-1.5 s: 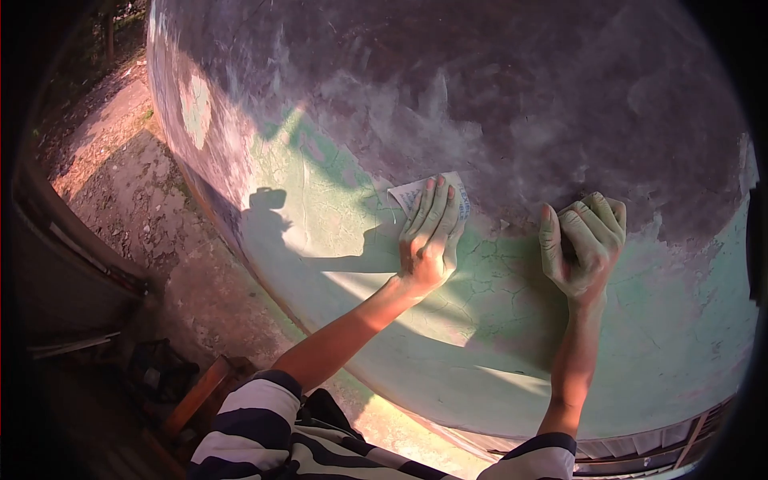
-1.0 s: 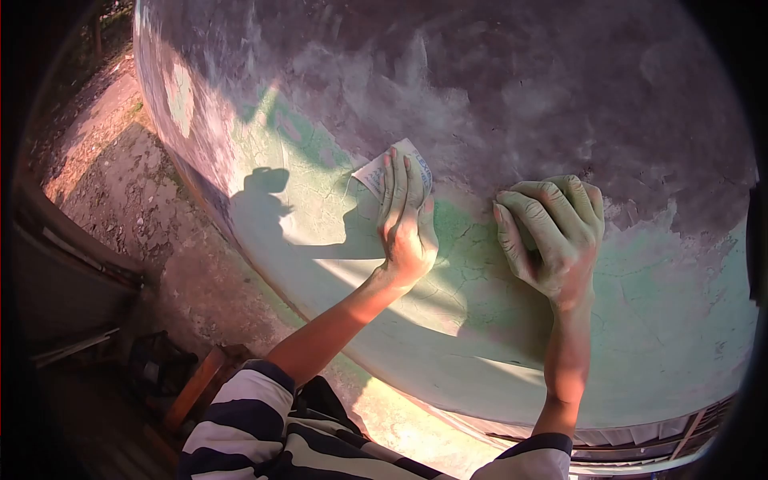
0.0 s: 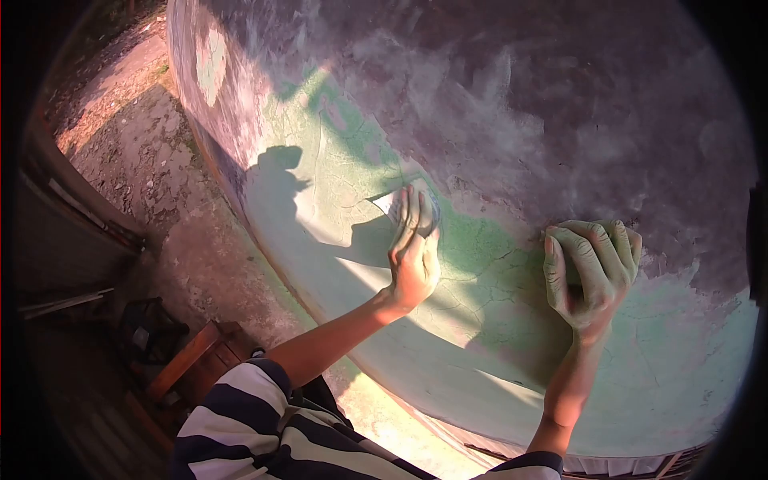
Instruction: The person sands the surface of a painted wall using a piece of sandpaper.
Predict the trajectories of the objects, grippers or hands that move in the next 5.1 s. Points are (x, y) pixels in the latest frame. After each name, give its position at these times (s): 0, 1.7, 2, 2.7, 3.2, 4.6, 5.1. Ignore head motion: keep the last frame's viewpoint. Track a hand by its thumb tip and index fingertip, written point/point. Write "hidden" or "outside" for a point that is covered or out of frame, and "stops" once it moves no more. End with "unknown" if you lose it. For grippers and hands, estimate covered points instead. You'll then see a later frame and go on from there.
folded sandpaper with printed backing: (408, 208) (473, 219) (460, 256) (447, 254) (448, 265) (488, 215) (451, 180)
left hand: (434, 231)/(425, 202) (480, 256)/(496, 223) (464, 275)/(484, 250) (451, 275)/(468, 249) (450, 285)/(471, 268) (487, 243)/(515, 217) (455, 216)/(474, 185)

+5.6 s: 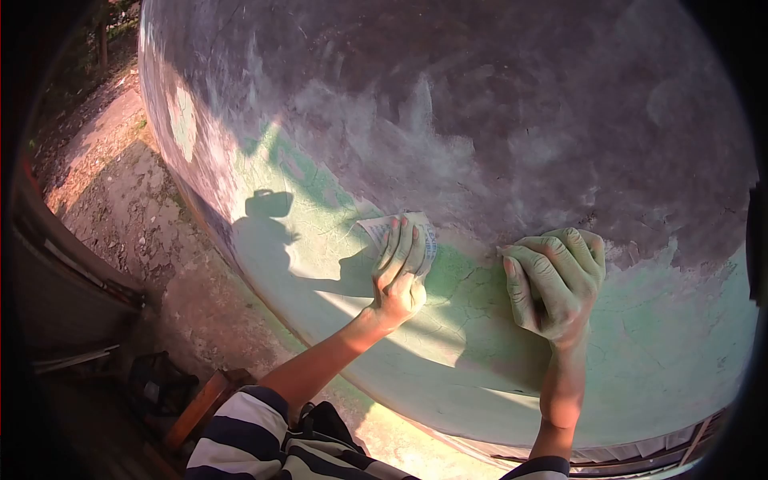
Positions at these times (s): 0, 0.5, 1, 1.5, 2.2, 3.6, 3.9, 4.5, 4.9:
folded sandpaper with printed backing: (401, 239) (426, 282) (434, 298) (442, 310) (491, 258) (404, 243) (426, 326) (443, 318) (448, 329)
left hand: (414, 263)/(424, 233) (432, 302)/(447, 279) (440, 316)/(453, 291) (446, 327)/(463, 304) (498, 294)/(516, 261) (421, 269)/(421, 241) (440, 335)/(437, 314) (456, 331)/(460, 310) (462, 339)/(465, 318)
right hand: (508, 256)/(516, 256) (511, 252)/(519, 254) (518, 256)/(526, 257) (598, 353)/(594, 352) (581, 351)/(584, 354) stops

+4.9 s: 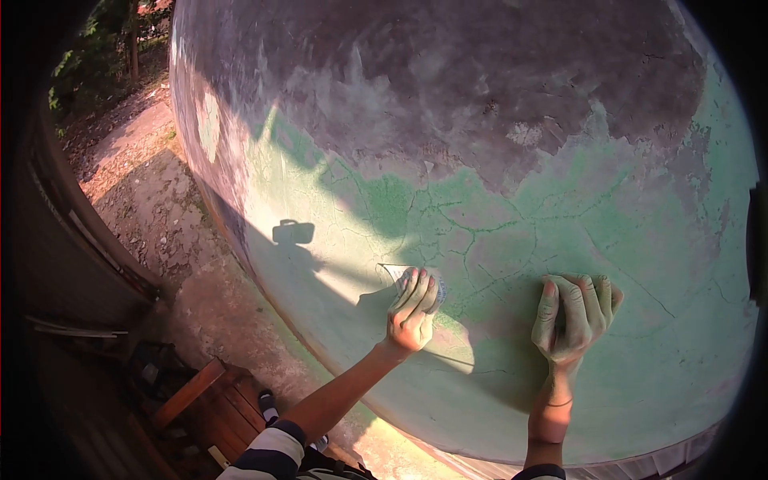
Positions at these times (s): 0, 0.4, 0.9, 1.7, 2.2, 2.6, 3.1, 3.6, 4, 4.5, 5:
folded sandpaper with printed backing: (414, 284) (417, 269) (422, 272) (443, 192) (446, 195) (470, 173) (567, 136) (661, 123) (672, 171) (705, 147) (722, 143)
left hand: (431, 300)/(431, 272) (437, 289)/(437, 262) (433, 287)/(438, 259) (466, 227)/(465, 184) (470, 230)/(472, 186) (493, 212)/(495, 165) (581, 185)/(602, 130) (667, 178)/(695, 132) (672, 222)/(702, 183) (706, 193)/(731, 159) unknown

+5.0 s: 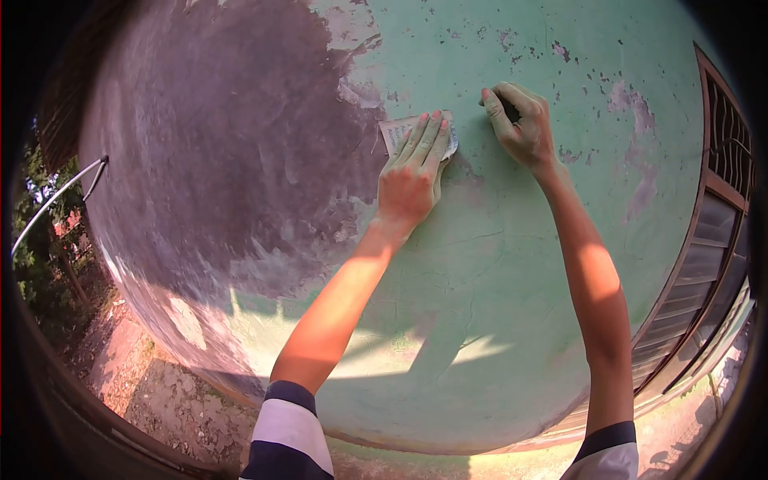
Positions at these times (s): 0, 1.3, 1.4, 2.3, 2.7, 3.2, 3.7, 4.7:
folded sandpaper with printed backing: (419, 136) (443, 159) (444, 161) (475, 178) (482, 178) (497, 229) (488, 247) (466, 268)
left hand: (440, 156)/(446, 121) (462, 177)/(459, 144) (460, 171)/(462, 138) (492, 191)/(495, 158) (499, 195)/(500, 163) (511, 240)/(514, 211) (498, 260)/(503, 229) (483, 283)/(483, 254)
right hand: (485, 94)/(493, 103) (535, 79)/(536, 86) (536, 82)/(537, 88) (546, 97)/(546, 100) (617, 117)/(609, 124) (618, 126)/(611, 131) (619, 125)/(610, 129) (613, 127)/(607, 131)

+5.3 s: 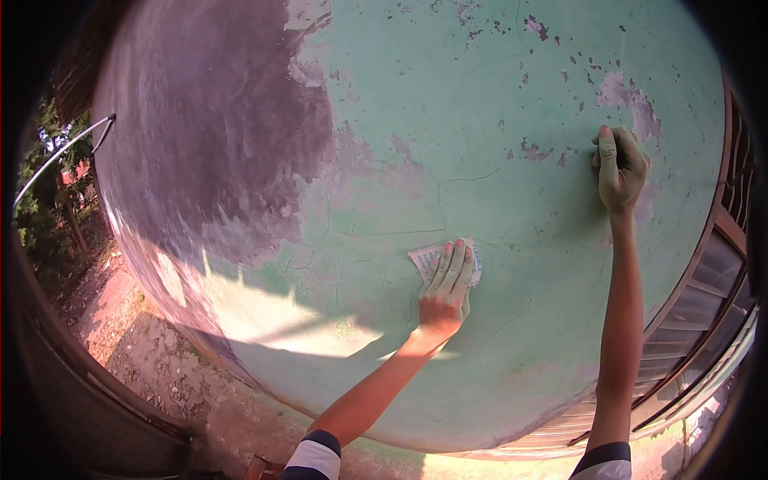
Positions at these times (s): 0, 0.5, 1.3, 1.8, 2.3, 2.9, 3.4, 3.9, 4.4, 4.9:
folded sandpaper with printed backing: (446, 262) (454, 229) (469, 151) (512, 145) (525, 121) (567, 180) (600, 133) (606, 115) (599, 100) (590, 70)
left hand: (462, 279)/(465, 248) (474, 245)/(474, 212) (495, 173)/(494, 133) (531, 169)/(535, 130) (545, 144)/(546, 103) (573, 194)/(587, 161) (604, 156)/(615, 125) (607, 139)/(619, 107) (601, 122)/(609, 90) (600, 99)/(606, 68)
right hand: (602, 127)/(599, 143) (603, 129)/(605, 145) (607, 132)/(608, 149) (616, 137)/(615, 155) (641, 188)/(640, 203) (636, 190)/(638, 202) (635, 194)/(638, 205) (643, 195)/(643, 208) (641, 197)/(641, 207) (638, 192)/(638, 205)

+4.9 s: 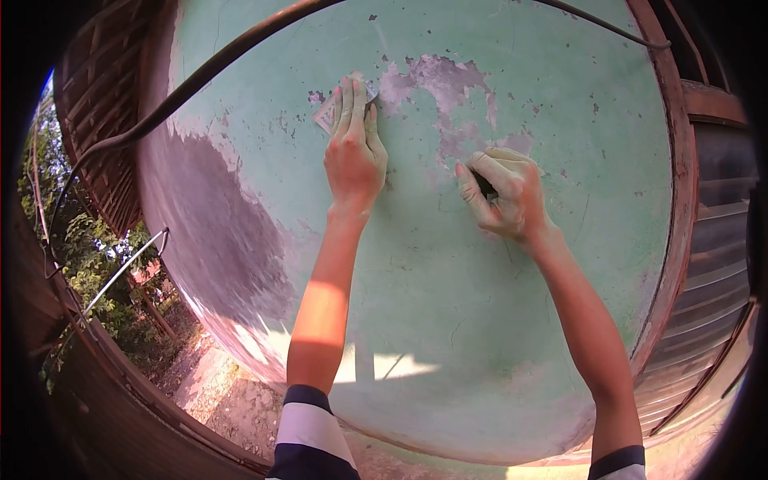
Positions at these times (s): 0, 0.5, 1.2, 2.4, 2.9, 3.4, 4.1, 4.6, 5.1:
folded sandpaper with printed backing: (346, 104) (330, 120) (337, 126) (388, 109) (506, 163) (584, 180) (631, 208) (636, 213) (639, 159)
left hand: (379, 113)/(366, 80) (357, 125)/(347, 95) (360, 136)/(356, 103) (420, 109)/(403, 79) (526, 181)/(528, 144) (601, 202)/(607, 164) (633, 233)/(653, 197) (641, 233)/(655, 197) (649, 179)/(661, 146)
right hand: (464, 168)/(477, 180) (466, 151)/(479, 167) (550, 42)/(554, 66) (564, 68)/(570, 86) (627, 88)/(631, 98) (637, 85)/(637, 99) (663, 94)/(656, 111) (689, 95)/(674, 113) (689, 94)/(674, 112)

